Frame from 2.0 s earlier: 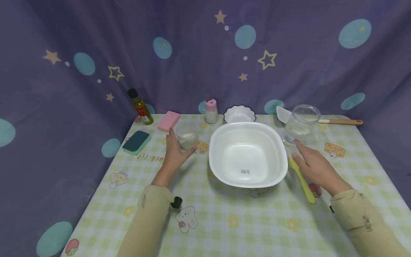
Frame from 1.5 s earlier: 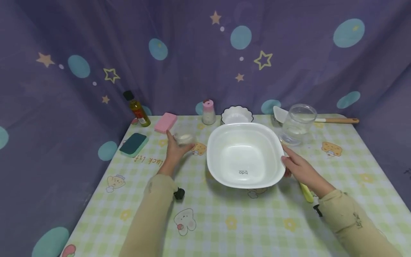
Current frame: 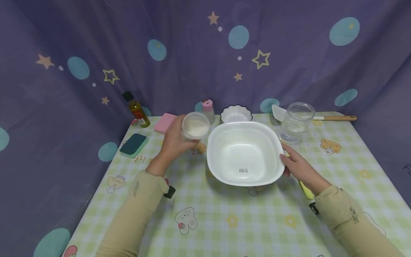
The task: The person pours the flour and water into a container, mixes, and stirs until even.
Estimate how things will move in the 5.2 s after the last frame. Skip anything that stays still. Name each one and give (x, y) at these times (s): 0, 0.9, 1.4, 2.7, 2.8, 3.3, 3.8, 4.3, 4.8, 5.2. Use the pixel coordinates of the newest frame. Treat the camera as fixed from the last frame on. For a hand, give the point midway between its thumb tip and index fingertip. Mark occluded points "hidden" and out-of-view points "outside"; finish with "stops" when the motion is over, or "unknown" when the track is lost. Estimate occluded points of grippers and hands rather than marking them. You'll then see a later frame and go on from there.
small clear cup of flour: (195, 127) (228, 134) (230, 135) (236, 141) (237, 142) (238, 143) (238, 144) (230, 135) (212, 121) (192, 120)
left hand: (189, 129) (217, 132) (219, 129) (228, 134) (229, 135) (230, 136) (230, 137) (220, 133) (208, 123) (189, 119)

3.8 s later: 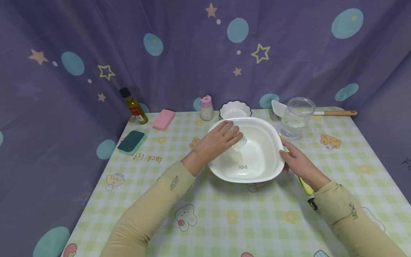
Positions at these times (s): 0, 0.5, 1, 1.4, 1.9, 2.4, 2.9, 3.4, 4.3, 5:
small clear cup of flour: (237, 141) (229, 132) (211, 118) (191, 117) (181, 129) (183, 133) (181, 137) stops
left hand: (229, 134) (219, 130) (206, 120) (187, 116) (176, 128) (178, 134) (173, 135) (187, 137) (210, 151) (210, 152)
right hand: (274, 143) (274, 143) (274, 143) (274, 143) (274, 144) (273, 144) (274, 144) (274, 145) (303, 127) (297, 115)

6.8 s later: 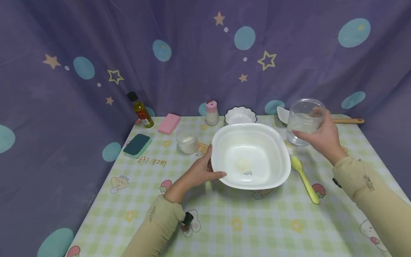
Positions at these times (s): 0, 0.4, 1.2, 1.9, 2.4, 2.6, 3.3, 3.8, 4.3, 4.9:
large clear water glass: (304, 121) (300, 121) (282, 131) (278, 134) stops
right hand: (300, 120) (295, 124) (281, 133) stops

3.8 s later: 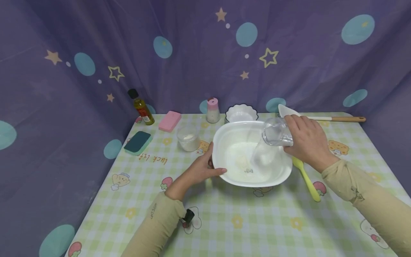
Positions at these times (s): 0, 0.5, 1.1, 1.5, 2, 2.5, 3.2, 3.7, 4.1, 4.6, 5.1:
large clear water glass: (278, 132) (278, 131) (279, 131) (279, 131) (280, 130) (285, 122) (309, 118) (311, 124) stops

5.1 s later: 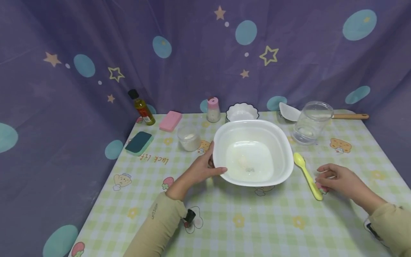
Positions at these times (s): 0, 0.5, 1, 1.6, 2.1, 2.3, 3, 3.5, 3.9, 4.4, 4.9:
yellow plastic spoon: (308, 177) (308, 177) (307, 177) (315, 158) (306, 139) (294, 139) (270, 151) (261, 159) (257, 152) (265, 156) (260, 157)
right hand: (311, 174) (310, 189) (309, 191) (318, 174) (314, 152) (305, 147) (277, 148) (265, 154) (263, 149) (269, 152) (265, 154)

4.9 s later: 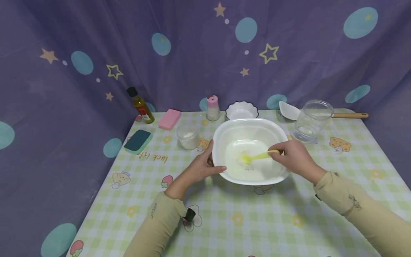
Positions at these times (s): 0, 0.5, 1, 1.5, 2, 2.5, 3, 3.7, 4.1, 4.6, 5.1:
yellow plastic spoon: (259, 156) (260, 149) (272, 151) (261, 159) (262, 152) (277, 147) (276, 161) (253, 161) (254, 151) (269, 146) (279, 157)
right hand: (265, 153) (265, 147) (277, 148) (267, 155) (269, 149) (282, 145) (278, 153) (258, 155) (259, 148) (273, 144) (282, 152)

